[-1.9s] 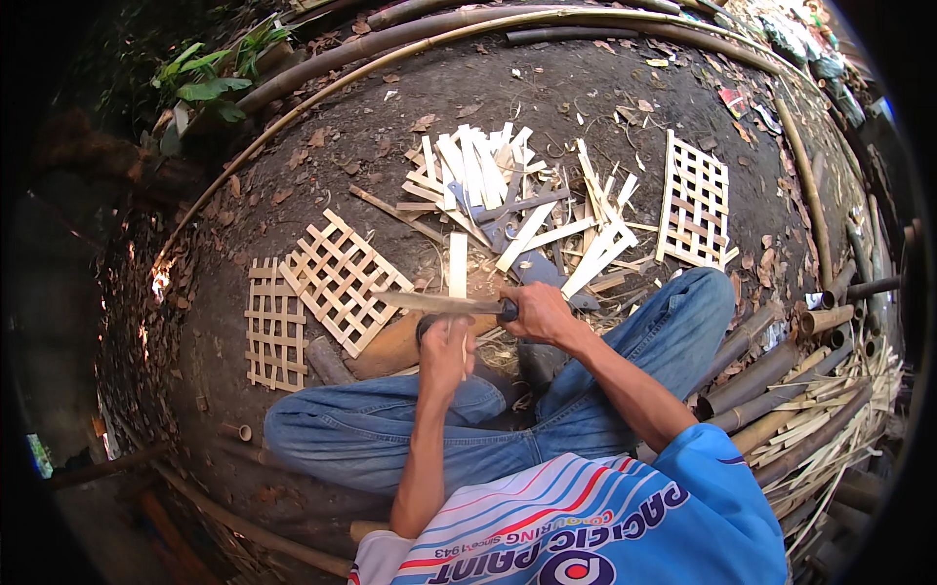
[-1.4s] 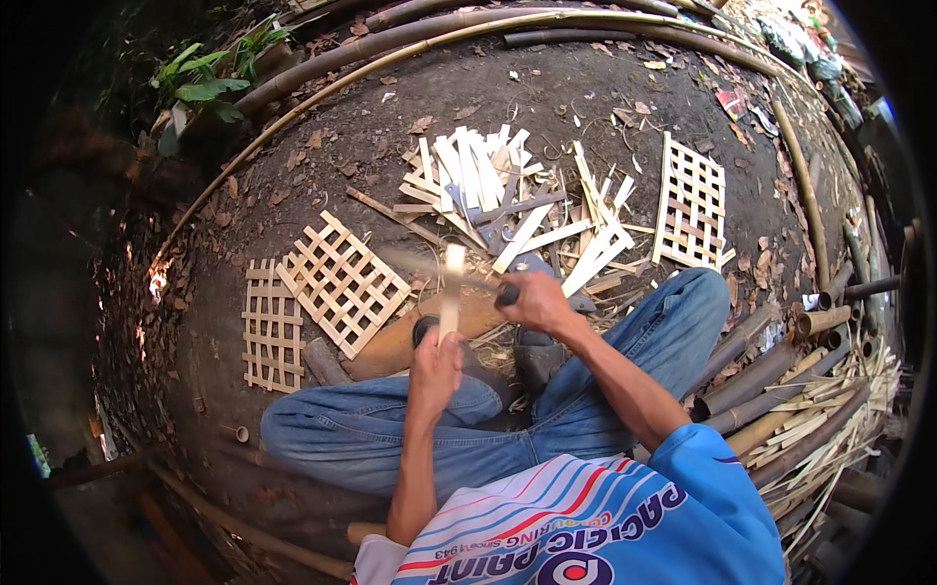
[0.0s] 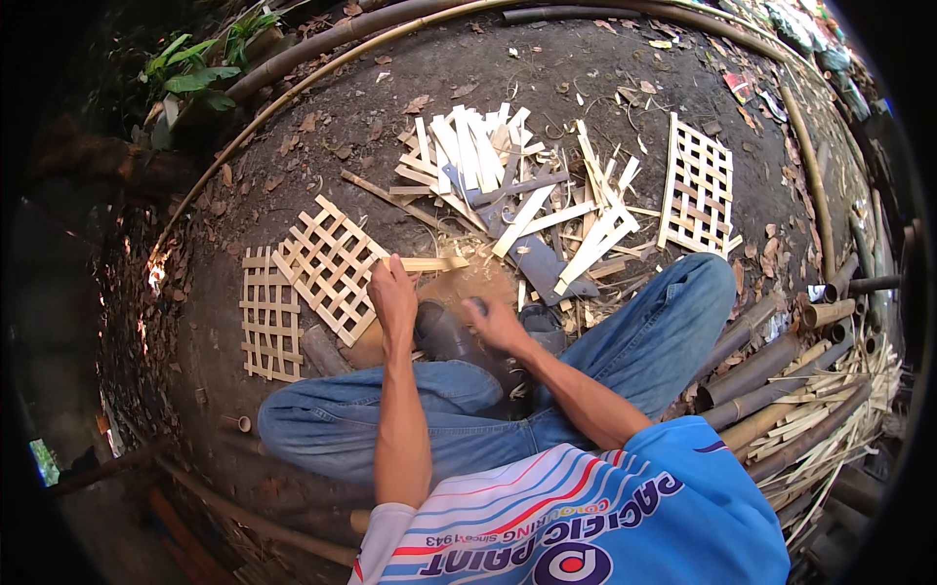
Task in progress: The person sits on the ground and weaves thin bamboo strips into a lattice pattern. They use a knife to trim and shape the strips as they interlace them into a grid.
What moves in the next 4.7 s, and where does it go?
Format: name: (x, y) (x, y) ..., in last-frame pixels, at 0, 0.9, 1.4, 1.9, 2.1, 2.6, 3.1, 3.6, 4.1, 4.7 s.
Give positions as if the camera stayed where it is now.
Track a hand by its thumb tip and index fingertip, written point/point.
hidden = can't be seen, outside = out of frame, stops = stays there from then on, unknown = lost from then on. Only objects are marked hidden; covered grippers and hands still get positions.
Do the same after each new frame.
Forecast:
knife with dark handle: (457, 285) (459, 286) (470, 285) (477, 272) (472, 271) (486, 247) (508, 230) (500, 212) (444, 271) (514, 236)
pale bamboo strip: (422, 265) (415, 264) (419, 257) (421, 251) (416, 255) (432, 231) (460, 268) (440, 286) (452, 264) (472, 276)
left hand: (393, 257)/(402, 268) (386, 254)/(393, 258) (389, 246)/(399, 255) (398, 241)/(408, 251) (425, 246)/(428, 250) (441, 247)/(451, 247) (457, 308)/(470, 323) (442, 300)/(447, 311) (450, 296)/(444, 298) (457, 306)/(452, 314)
right hand: (462, 306)/(469, 307) (469, 303)/(481, 307) (477, 299)/(489, 304) (484, 296)/(497, 307) (477, 290)/(487, 308) (487, 271)/(498, 265) (503, 259)/(507, 252) (503, 263)/(511, 277) (487, 293)/(493, 283) (512, 264)/(520, 263)

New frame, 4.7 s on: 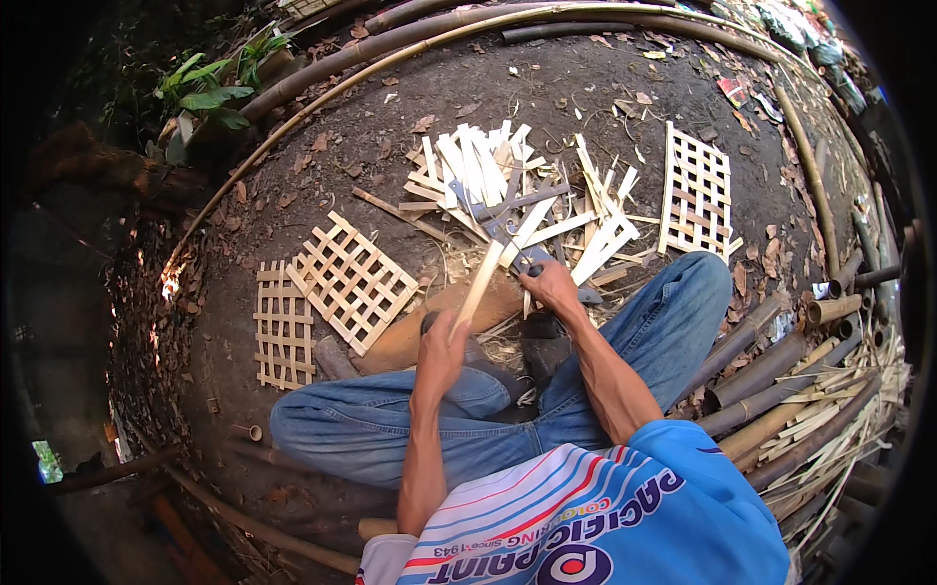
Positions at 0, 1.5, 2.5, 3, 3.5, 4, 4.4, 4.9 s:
knife with dark handle: (518, 252) (447, 306) (454, 302) (465, 300) (464, 300) (463, 299) (481, 292) (473, 298)
pale bamboo strip: (477, 290) (434, 285) (433, 280) (431, 283) (431, 280) (430, 282) (430, 287) (429, 291)
left hand: (462, 318)/(458, 326) (400, 280)/(416, 299) (399, 278)/(415, 285) (396, 283)/(413, 290) (398, 284)/(406, 280) (395, 284)/(408, 285) (404, 284)/(411, 280) (413, 286)/(424, 283)
right hand: (517, 278)/(525, 278) (451, 324)/(454, 330) (464, 323)/(471, 327) (469, 317)/(478, 331) (475, 315)/(485, 325) (474, 318)/(484, 327) (485, 307)/(494, 315) (478, 313)/(494, 316)

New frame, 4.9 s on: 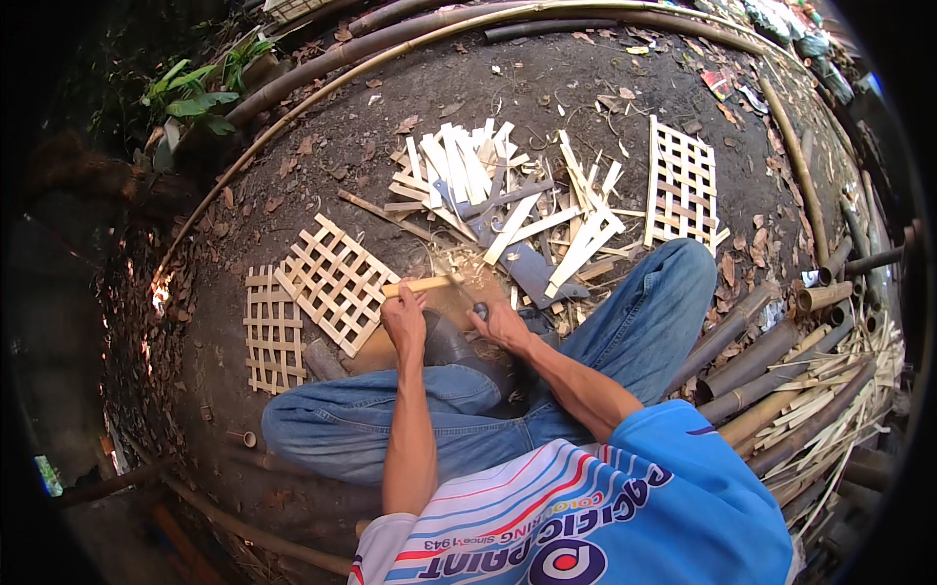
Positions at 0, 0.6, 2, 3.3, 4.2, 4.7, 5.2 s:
pale bamboo strip: (420, 285) (425, 282) (407, 284) (427, 287) (453, 282) (442, 172) (442, 172)
left hand: (404, 280)/(415, 278) (405, 282)/(417, 292) (383, 270)/(387, 259) (392, 266)/(410, 271) (421, 274)/(428, 294) (415, 278)/(428, 293) (440, 279)/(448, 291)
right hand: (470, 307)/(485, 309) (466, 321)/(477, 320) (472, 310)/(491, 308) (457, 295)/(463, 315) (474, 291)/(471, 303) (497, 229)/(507, 238) (497, 253)/(501, 254)

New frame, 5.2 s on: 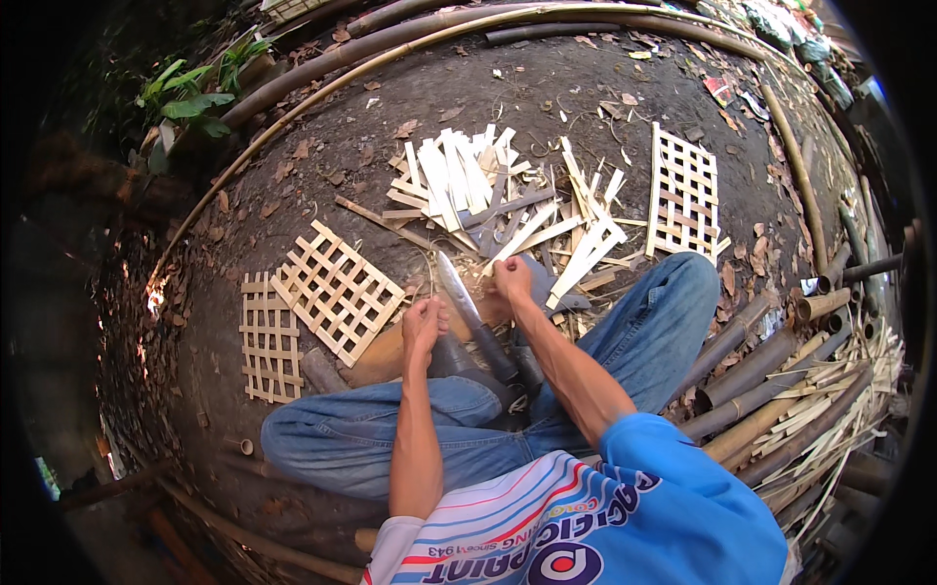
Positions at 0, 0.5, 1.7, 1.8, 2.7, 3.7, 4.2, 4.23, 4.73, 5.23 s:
knife with dark handle: (468, 310) (468, 310) (440, 322) (440, 320) (458, 318) (454, 317) (463, 312) (464, 312) (460, 319) (440, 322)
pale bamboo strip: (520, 238) (415, 305) (396, 311) (396, 305) (404, 304) (404, 299) (420, 294) (419, 299) (411, 313) (410, 296)
left hand: (433, 297)/(441, 309) (410, 293)/(405, 282) (390, 306)/(388, 301) (392, 305)/(389, 299) (397, 294)/(408, 303) (407, 293)/(416, 297) (414, 313)/(415, 302) (413, 320)/(415, 307) (398, 312)/(390, 303) (384, 288)/(395, 291)
right hand: (489, 268)/(493, 269) (458, 327)/(457, 317) (449, 342)/(463, 339) (449, 344)/(464, 340) (456, 330)/(472, 330) (457, 334)/(475, 338) (467, 328)/(481, 328) (468, 326)/(482, 325) (465, 334)/(484, 331) (444, 338)/(458, 336)

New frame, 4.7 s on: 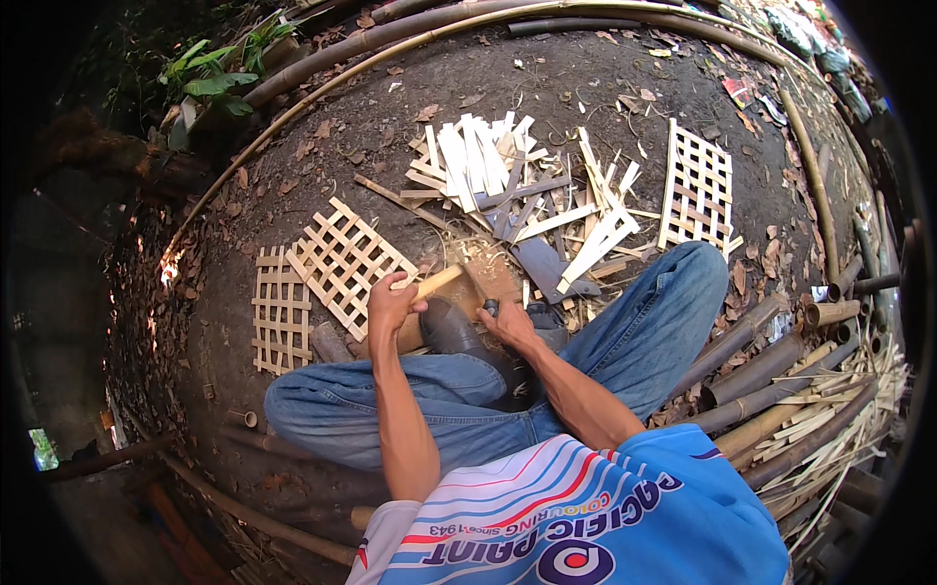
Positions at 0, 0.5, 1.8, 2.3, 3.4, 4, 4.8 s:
knife with dark handle: (477, 287) (457, 286) (474, 285) (440, 292) (452, 291) (467, 287) (460, 284)
left hand: (415, 283)/(408, 275) (403, 259)/(413, 264) (401, 254)/(406, 261) stops
right hand: (480, 312)/(498, 311) (459, 313)/(472, 313) (476, 309)/(489, 312) (451, 321)/(465, 320) (470, 312)/(489, 321) (475, 308)/(494, 319) (456, 307)/(458, 292)

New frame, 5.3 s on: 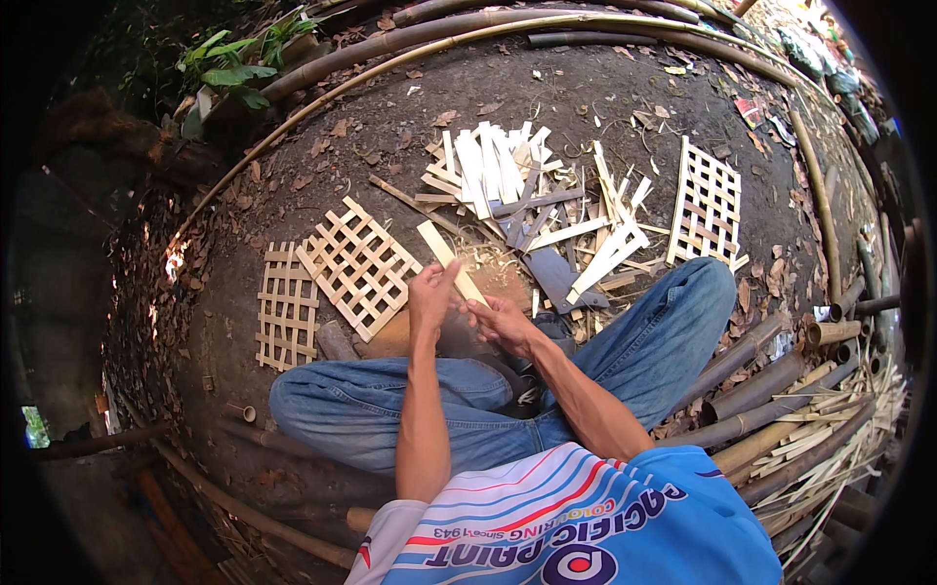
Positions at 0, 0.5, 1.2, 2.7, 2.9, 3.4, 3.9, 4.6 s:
dark bamboo strip: (536, 227) (536, 227) (536, 227) (533, 224) (513, 226) (510, 253) (442, 272) (443, 268)
left hand: (452, 262)/(450, 268) (453, 261)/(460, 272) (449, 266)/(451, 274) (467, 279)/(471, 282) (476, 287)/(476, 290) (467, 274)/(471, 278) (412, 254)/(412, 258) (412, 258)/(414, 257)
right hand: (471, 301)/(462, 312) (470, 300)/(461, 308) (469, 302)/(459, 308) (521, 248)/(534, 250) (520, 248)/(536, 253) (498, 291)/(497, 294) (485, 314)/(496, 305) (481, 311)/(490, 324)

